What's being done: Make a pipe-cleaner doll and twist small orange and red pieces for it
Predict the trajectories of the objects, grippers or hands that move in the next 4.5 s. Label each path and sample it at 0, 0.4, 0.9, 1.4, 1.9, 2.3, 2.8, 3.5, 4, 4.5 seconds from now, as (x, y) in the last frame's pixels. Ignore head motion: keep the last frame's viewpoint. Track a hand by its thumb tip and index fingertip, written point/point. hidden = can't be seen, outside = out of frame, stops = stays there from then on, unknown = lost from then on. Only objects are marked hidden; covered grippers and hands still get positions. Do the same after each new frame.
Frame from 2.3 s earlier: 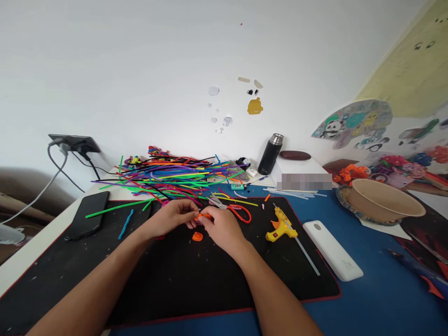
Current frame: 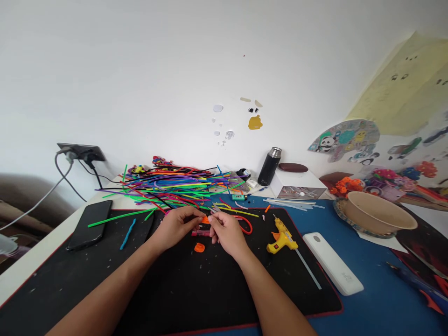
left hand: (202, 218)/(205, 220) (201, 221)/(205, 226) (201, 209)/(200, 208) (203, 213)/(203, 216) (202, 212)/(201, 214) (203, 217)/(202, 218) (200, 220)/(199, 222) (203, 217)/(201, 216) stops
right hand: (209, 216)/(208, 225) (208, 219)/(208, 229) (208, 214)/(209, 218) (205, 220)/(203, 219) (205, 221)/(201, 219) (204, 223)/(200, 223) (202, 226)/(198, 226) (206, 221)/(204, 221) (207, 215)/(206, 219) (205, 217)/(205, 221)

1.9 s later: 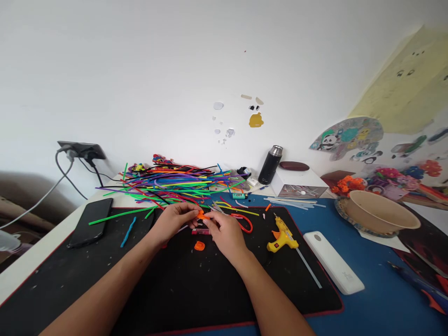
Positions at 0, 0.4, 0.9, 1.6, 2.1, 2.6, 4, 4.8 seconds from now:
small orange pipe-cleaner piece: (201, 215) (200, 217) (198, 221) (203, 215) (205, 215) (203, 216) (201, 221) (200, 225)
left hand: (202, 211)/(201, 213) (202, 215)/(202, 216) (200, 219)/(199, 221) (203, 215)/(201, 215) (204, 215)/(202, 216) (204, 214)/(202, 217) (199, 221)/(200, 226) (199, 220)/(200, 224)
right hand: (205, 219)/(201, 218) (204, 221)/(200, 222) (202, 224)/(198, 225) (206, 219)/(204, 220) (207, 214)/(206, 218) (205, 216)/(205, 220) (204, 222)/(201, 227) (202, 225)/(198, 230)

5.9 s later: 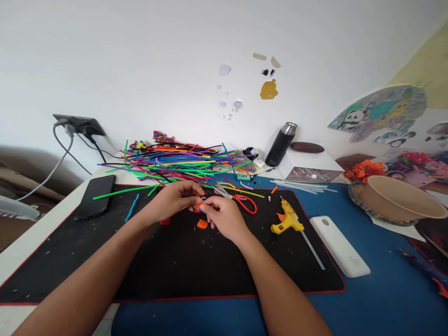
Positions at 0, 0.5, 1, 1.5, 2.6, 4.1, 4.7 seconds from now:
small orange pipe-cleaner piece: (199, 205) (205, 192) (203, 196) (201, 198) (199, 200) (203, 203) (205, 194)
left hand: (203, 201)/(202, 198) (205, 192)/(204, 194) (202, 193)/(206, 192) (202, 194)/(204, 195) (201, 195)/(201, 198) (204, 200)/(208, 201) (208, 191)/(205, 189)
right hand: (202, 206)/(199, 211) (205, 196)/(205, 201) (202, 198)/(201, 206) (200, 200)/(201, 208) (202, 200)/(202, 207) (205, 203)/(204, 210) (207, 197)/(207, 205)

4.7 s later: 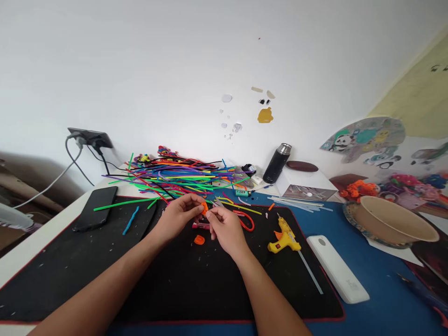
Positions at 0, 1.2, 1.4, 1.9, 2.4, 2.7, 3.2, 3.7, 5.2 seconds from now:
small orange pipe-cleaner piece: (204, 209) (201, 216) (205, 211) (205, 210) (205, 213) (205, 213) (204, 220) (205, 212) (201, 212)
left hand: (208, 206)/(205, 204) (207, 211)/(203, 211) (201, 202)/(204, 207) (204, 208)/(202, 210) (205, 209)/(203, 212) (207, 210)/(203, 214) (202, 216)/(203, 220) (208, 211)/(205, 215) (207, 208)/(202, 211)
right hand: (206, 212)/(205, 220) (205, 210)/(205, 213) (210, 207)/(211, 214) (207, 208)/(208, 208) (208, 208)/(208, 214) (206, 212)/(207, 218) (203, 220)/(203, 223) (205, 214)/(205, 217) (204, 214)/(201, 214)

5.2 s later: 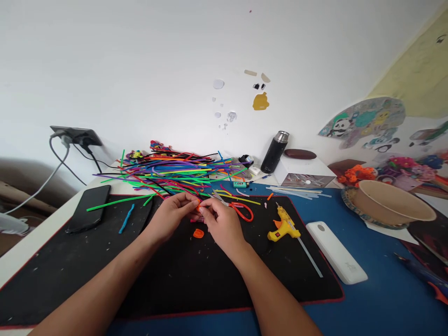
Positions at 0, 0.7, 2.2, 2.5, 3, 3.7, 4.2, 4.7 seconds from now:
small orange pipe-cleaner piece: (198, 205) (197, 211) (195, 212) (198, 212) (196, 216) (201, 207) (200, 206) (200, 211)
left hand: (203, 201)/(199, 204) (199, 205)/(196, 209) (197, 210)/(194, 213) (200, 209)/(198, 213) (200, 215)/(197, 219) (203, 206)/(200, 209) (203, 207)/(201, 210) (201, 210)/(205, 201)
right hand: (202, 208)/(198, 208) (198, 213)/(194, 212) (197, 212)/(200, 216) (200, 207)/(201, 213) (199, 214)/(198, 220) (203, 203)/(204, 210) stops

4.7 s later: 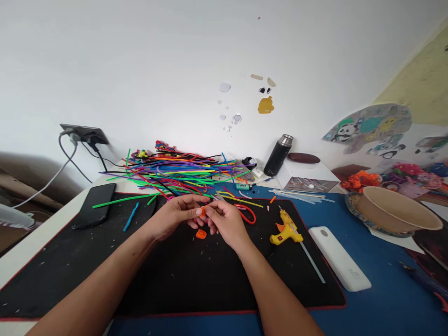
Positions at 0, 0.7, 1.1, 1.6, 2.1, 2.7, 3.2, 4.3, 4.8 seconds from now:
left hand: (205, 211)/(208, 202) (207, 206)/(201, 209) (206, 207)/(203, 206) (207, 206)/(202, 209) (204, 214)/(202, 218) (201, 216)/(202, 221) (202, 208)/(200, 211) stops
right hand: (205, 206)/(205, 212) (206, 204)/(204, 208) (207, 205)/(206, 210) (207, 205)/(206, 209) (206, 213)/(203, 218) (202, 218)/(203, 224) (204, 207)/(205, 213) (203, 205)/(202, 217) (204, 205)/(201, 221)

